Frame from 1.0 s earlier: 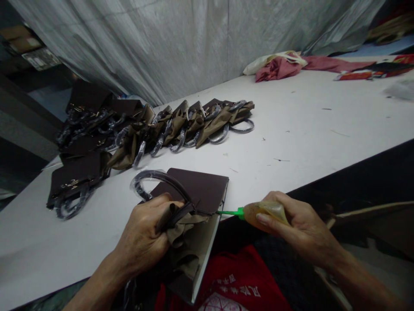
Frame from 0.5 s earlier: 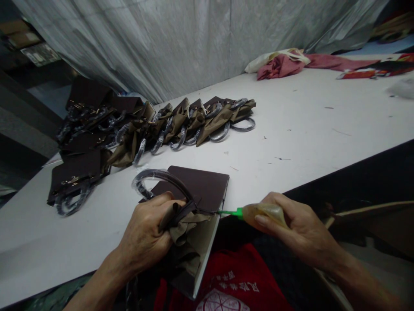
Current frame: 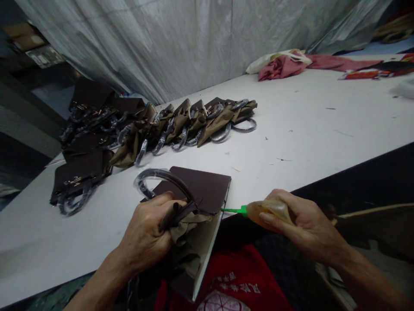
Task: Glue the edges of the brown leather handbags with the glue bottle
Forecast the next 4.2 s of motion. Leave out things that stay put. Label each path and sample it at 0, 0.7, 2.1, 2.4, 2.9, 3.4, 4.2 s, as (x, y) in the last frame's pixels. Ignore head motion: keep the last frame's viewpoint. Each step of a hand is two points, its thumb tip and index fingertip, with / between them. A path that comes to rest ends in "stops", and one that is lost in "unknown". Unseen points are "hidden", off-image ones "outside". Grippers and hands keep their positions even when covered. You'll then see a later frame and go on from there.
amber glue bottle with green nozzle: (265, 213) (268, 211) (266, 237) (269, 251) (280, 288) (278, 305) (268, 265)
left hand: (185, 217)/(190, 215) (185, 216)/(190, 215) (186, 218)/(190, 216) (188, 218)/(190, 216) (188, 220)/(188, 219) stops
right hand: (260, 211)/(268, 216) (265, 210)/(269, 212) (264, 245)/(269, 249) (266, 258)/(270, 260) (272, 279)/(275, 283) (272, 298)/(274, 302) (264, 256)/(269, 261)

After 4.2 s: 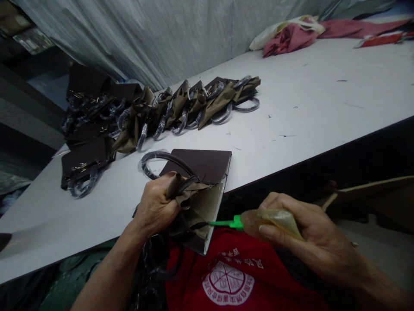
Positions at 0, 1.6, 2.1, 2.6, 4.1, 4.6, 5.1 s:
brown leather handbag with olive lining: (191, 190) (155, 163) (149, 134) (169, 160) (215, 136) (162, 187) (126, 187)
amber glue bottle with green nozzle: (267, 225) hidden hidden (311, 138) (284, 49) (200, 113) (140, 57)
left hand: (191, 192)/(189, 193) (142, 137)/(152, 137) (133, 83)/(129, 90) (164, 175)/(163, 178) (182, 198)/(207, 189) (139, 127)/(154, 119) (144, 115)/(98, 47)

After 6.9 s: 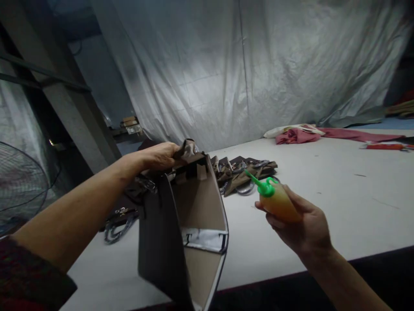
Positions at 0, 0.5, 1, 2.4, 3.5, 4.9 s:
brown leather handbag with olive lining: (181, 226) (198, 277) (198, 281) (198, 283) (200, 283) (201, 283)
amber glue bottle with green nozzle: (278, 202) (292, 235) (275, 230) (277, 229) (283, 247) hidden
left hand: (184, 165)/(178, 169) (230, 224)/(222, 219) (226, 220)/(220, 218) stops
right hand: (279, 187)/(270, 188) (289, 224)/(291, 230) (271, 225)/(280, 231) (273, 225)/(281, 233) (281, 246)/(284, 250) unknown

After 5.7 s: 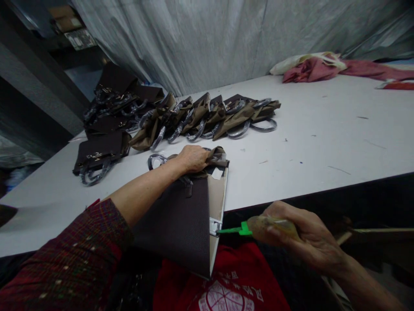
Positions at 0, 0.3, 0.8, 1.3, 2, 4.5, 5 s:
brown leather handbag with olive lining: (184, 210) (183, 211) (183, 209) (183, 209) (180, 174) hidden (170, 190)
amber glue bottle with green nozzle: (269, 229) (266, 190) (272, 226) (273, 229) (266, 197) (250, 198) (247, 202)
left hand: (209, 162)/(204, 160) (211, 161)/(206, 159) (212, 161)/(204, 159) (211, 159)/(204, 157) (201, 126)/(188, 124) unknown
right hand: (267, 222)/(268, 224) (265, 188)/(266, 189) (269, 219)/(271, 227) (269, 220)/(277, 232) (265, 197)/(267, 199) (248, 194)/(253, 202) (247, 200)/(252, 207)

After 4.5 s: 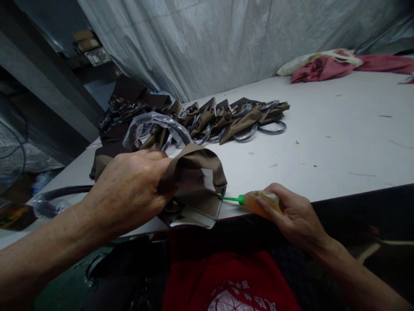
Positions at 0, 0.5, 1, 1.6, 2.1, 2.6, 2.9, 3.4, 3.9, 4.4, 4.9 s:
brown leather handbag with olive lining: hidden (180, 195) (175, 202) (174, 210) (173, 217) (171, 224) (171, 221) (183, 187) (201, 192) (205, 192) (205, 192)
amber glue bottle with green nozzle: (260, 204) (257, 208) (256, 217) (258, 218) (248, 215) (250, 213) (252, 206) (264, 193) (291, 194) (282, 193) (281, 198)
right hand: (258, 200)/(264, 207) (257, 206)/(263, 214) (257, 209)/(264, 217) (257, 221)/(258, 225) (248, 215)/(251, 219) (248, 209)/(255, 217) (250, 202)/(256, 210) (261, 191)/(266, 195) (289, 188)/(295, 195) (282, 188)/(293, 199) (278, 187)/(289, 199)

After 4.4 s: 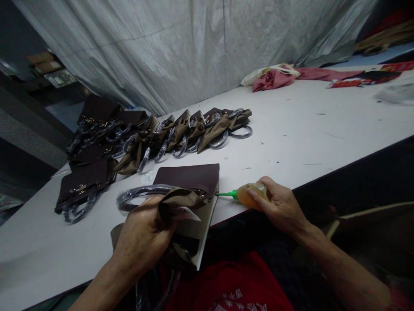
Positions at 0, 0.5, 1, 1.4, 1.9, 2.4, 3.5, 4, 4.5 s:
amber glue bottle with green nozzle: (251, 194) (250, 199) (255, 196) (248, 206) (247, 209) (250, 218) (249, 241) (257, 259) (252, 258)
right hand: (249, 190)/(261, 198) (246, 190)/(258, 198) (251, 188)/(260, 196) (246, 202)/(254, 210) (246, 205)/(254, 213) (247, 211)/(255, 220) (251, 243)/(249, 248) (256, 267)/(246, 263) (256, 262)/(254, 266)

